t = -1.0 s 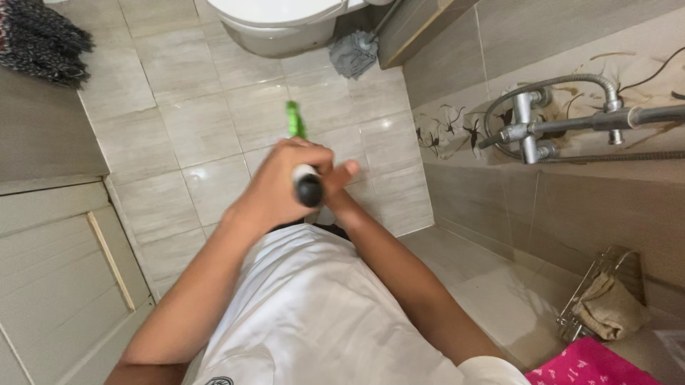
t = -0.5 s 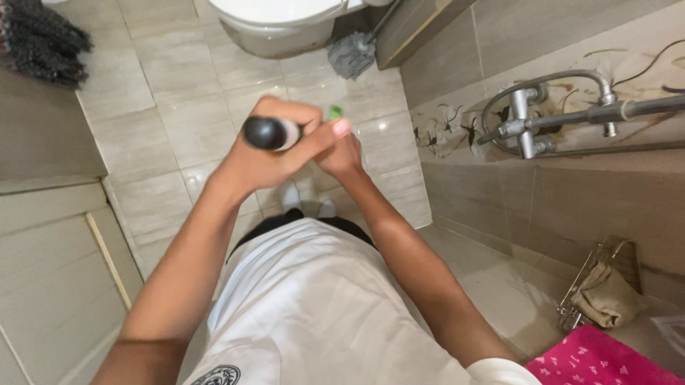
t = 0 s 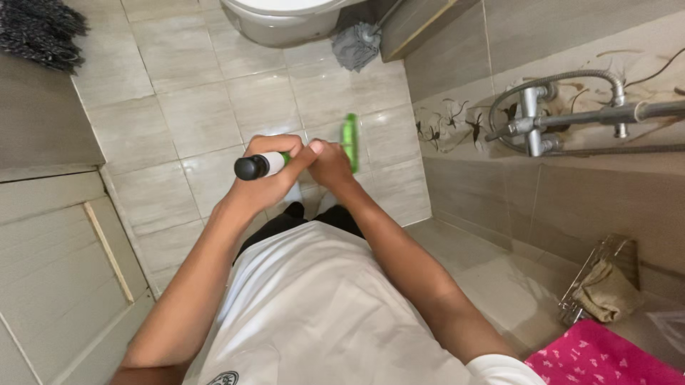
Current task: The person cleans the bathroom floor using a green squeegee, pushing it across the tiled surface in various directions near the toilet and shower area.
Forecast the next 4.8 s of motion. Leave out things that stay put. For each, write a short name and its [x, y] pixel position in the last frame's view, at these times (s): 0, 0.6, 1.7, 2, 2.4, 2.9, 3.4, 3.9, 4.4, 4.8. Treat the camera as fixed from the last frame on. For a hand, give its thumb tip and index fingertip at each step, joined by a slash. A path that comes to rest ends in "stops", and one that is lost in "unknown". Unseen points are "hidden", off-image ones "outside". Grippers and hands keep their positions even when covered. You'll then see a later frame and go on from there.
green long-handled squeegee: [291, 157] [288, 111] [369, 117] [381, 120] [408, 113] [381, 125] [377, 120] [426, 105] [389, 113] [414, 96]
left hand: [317, 146]/[287, 172] [375, 156]/[340, 164] [407, 109]/[390, 144] [487, 128]/[471, 142] [471, 120]/[448, 148] [429, 123]/[409, 146] [512, 145]/[471, 163] [458, 108]/[432, 129] [486, 117]/[491, 108] [539, 99]/[504, 128]
right hand: [305, 152]/[309, 154] [271, 110]/[277, 100] [347, 131]/[343, 114] [353, 128]/[348, 113] [382, 132]/[377, 121] [362, 132]/[356, 125] [346, 130]/[342, 127] [401, 119]/[404, 108] [362, 128]/[356, 121] [402, 128]/[383, 112]

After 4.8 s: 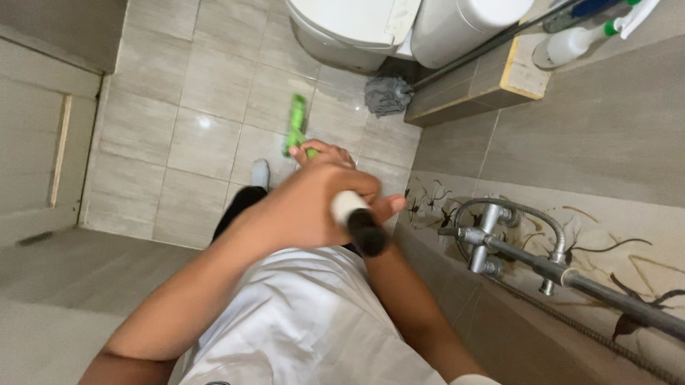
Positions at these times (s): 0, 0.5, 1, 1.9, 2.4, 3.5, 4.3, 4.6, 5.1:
green long-handled squeegee: [310, 153] [302, 157] [209, 64] [238, 96] [145, 32] [240, 93] [273, 94] [257, 134] [238, 103]
left hand: [392, 218]/[350, 226] [283, 152]/[253, 163] [222, 101]/[213, 92] [192, 72]/[164, 79] [152, 56]/[125, 64] [213, 75]/[182, 90] [249, 89]/[228, 99] [228, 107]/[186, 120] [274, 149]/[257, 154]
right hand: [311, 179]/[301, 156] [313, 167]/[317, 161] [213, 82]/[220, 80] [248, 117]/[260, 113] [160, 77]/[165, 64] [246, 119]/[251, 103] [269, 117]/[279, 113] [267, 149]/[272, 145] [236, 103]/[239, 105]

